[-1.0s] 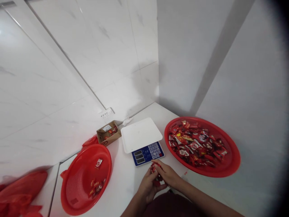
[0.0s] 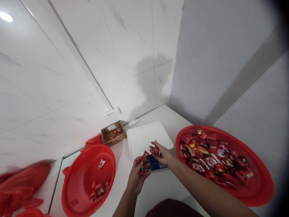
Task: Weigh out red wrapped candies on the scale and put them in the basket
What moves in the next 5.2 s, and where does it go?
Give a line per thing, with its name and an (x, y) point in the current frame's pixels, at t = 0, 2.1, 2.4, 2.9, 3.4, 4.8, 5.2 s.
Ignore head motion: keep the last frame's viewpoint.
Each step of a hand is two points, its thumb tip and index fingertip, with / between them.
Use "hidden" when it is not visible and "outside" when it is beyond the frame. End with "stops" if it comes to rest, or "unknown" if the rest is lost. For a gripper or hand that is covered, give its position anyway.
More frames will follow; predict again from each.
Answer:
bunch of small red candies: (142, 163) (151, 136) stops
dark red wrapped candy: hidden hidden (165, 184) (164, 193) (166, 192) (156, 142) (156, 142)
left hand: (143, 161)/(140, 158) (151, 140)/(151, 136) (168, 190)/(165, 174) (168, 200)/(162, 190) (168, 199)/(163, 203) (174, 208)/(160, 177) (166, 195)/(162, 196)
right hand: (155, 140)/(152, 143) (181, 181)/(177, 178) (172, 181)/(167, 183) (167, 203)/(169, 201) (170, 203)/(169, 205) (163, 202)/(165, 203) (165, 196)/(167, 192)

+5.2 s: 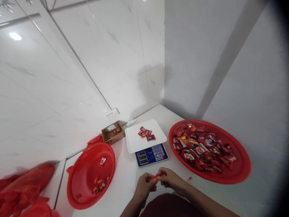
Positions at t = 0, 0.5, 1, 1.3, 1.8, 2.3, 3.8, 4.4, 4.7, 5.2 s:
small orange-red candy: (155, 178) (143, 151) (143, 138) (143, 138) (143, 138) (143, 138) (143, 138) hidden hidden hidden
red candy with white label: hidden hidden hidden hidden hidden (208, 152) (154, 163) (138, 140) stops
left hand: (158, 178)/(155, 180) (144, 151)/(142, 149) (164, 175)/(162, 173) (162, 174)/(158, 172) (153, 167)/(150, 164) (155, 167)/(152, 165) (152, 159)/(152, 158) (155, 167)/(157, 170) (165, 179)/(166, 177) (166, 177)/(167, 172)
right hand: (157, 179)/(159, 176) (162, 172)/(161, 168) (159, 183)/(155, 160) (159, 178)/(155, 161) (200, 166)/(195, 158) (207, 151)/(202, 149) (157, 160)/(157, 161) (162, 167)/(161, 167) (160, 169)/(158, 171) (161, 170)/(160, 172)

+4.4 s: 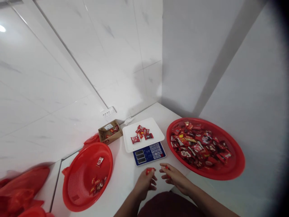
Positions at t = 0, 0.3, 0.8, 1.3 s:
left hand: (153, 167)/(155, 169) (163, 178)/(164, 176) (164, 176)/(165, 171) (156, 176)/(157, 164)
right hand: (160, 166)/(159, 166) (159, 168)/(156, 171) (159, 170)/(158, 172) (159, 167)/(156, 170)

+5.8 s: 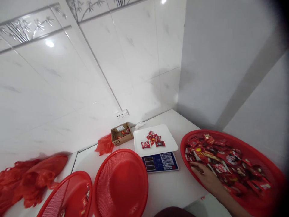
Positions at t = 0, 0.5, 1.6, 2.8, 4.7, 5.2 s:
red plastic basket: (67, 198) (62, 194) (77, 175) stops
bunch of small red candies: (154, 138) (154, 138) (154, 138) (154, 138) (149, 137) (140, 163)
dark red wrapped candy: (160, 144) (160, 144) (160, 144) (138, 161) hidden hidden
right hand: (192, 167)/(189, 164) (188, 162)/(185, 160) (172, 159)/(168, 157) (147, 151)/(145, 143) (150, 138)/(148, 139) (140, 169)/(135, 158)

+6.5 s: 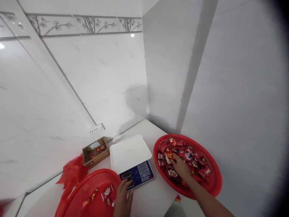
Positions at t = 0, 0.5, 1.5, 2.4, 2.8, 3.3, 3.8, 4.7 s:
red and yellow candy packet: (170, 157) (133, 153) stops
red candy packet: hidden hidden (146, 193) (125, 156) (122, 156) stops
red and white candy packet: hidden hidden hidden hidden hidden hidden (168, 143) (130, 157)
left hand: (130, 190)/(131, 183) (120, 210)/(128, 194) (147, 196)/(145, 187) (122, 154)/(122, 155) (123, 159)/(120, 156) (128, 171)/(127, 168) (133, 168)/(134, 167) (127, 154)/(130, 155)
right hand: (172, 159)/(171, 160) (153, 151)/(151, 147) (151, 189)/(151, 196) (145, 158)/(144, 159) (163, 166)/(160, 156) (163, 158)/(159, 154) (163, 143)/(164, 140) (126, 150)/(127, 150)

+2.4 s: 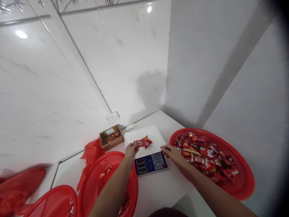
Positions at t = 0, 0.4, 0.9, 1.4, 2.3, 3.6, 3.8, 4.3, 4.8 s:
red and white candy packet: hidden hidden hidden (188, 136) (146, 146) (153, 176) (162, 175) (166, 161) (150, 147)
handful of red candies: hidden hidden hidden hidden (144, 152) (149, 190) (147, 196) (131, 179) (130, 180)
left hand: (137, 141)/(137, 143) (139, 146)/(135, 143) (145, 158)/(143, 155) (149, 156)/(150, 155) (143, 142)/(145, 143) (152, 182)/(154, 176) (150, 188)/(150, 182) (134, 180)/(131, 170) (131, 175)/(129, 168)
right hand: (162, 148)/(160, 149) (179, 158)/(176, 148) (180, 151)/(175, 146) (183, 135)/(184, 133) (143, 138)/(143, 139) (153, 175)/(153, 178) (160, 172)/(159, 174) (167, 161)/(165, 160) (148, 145)/(149, 146)

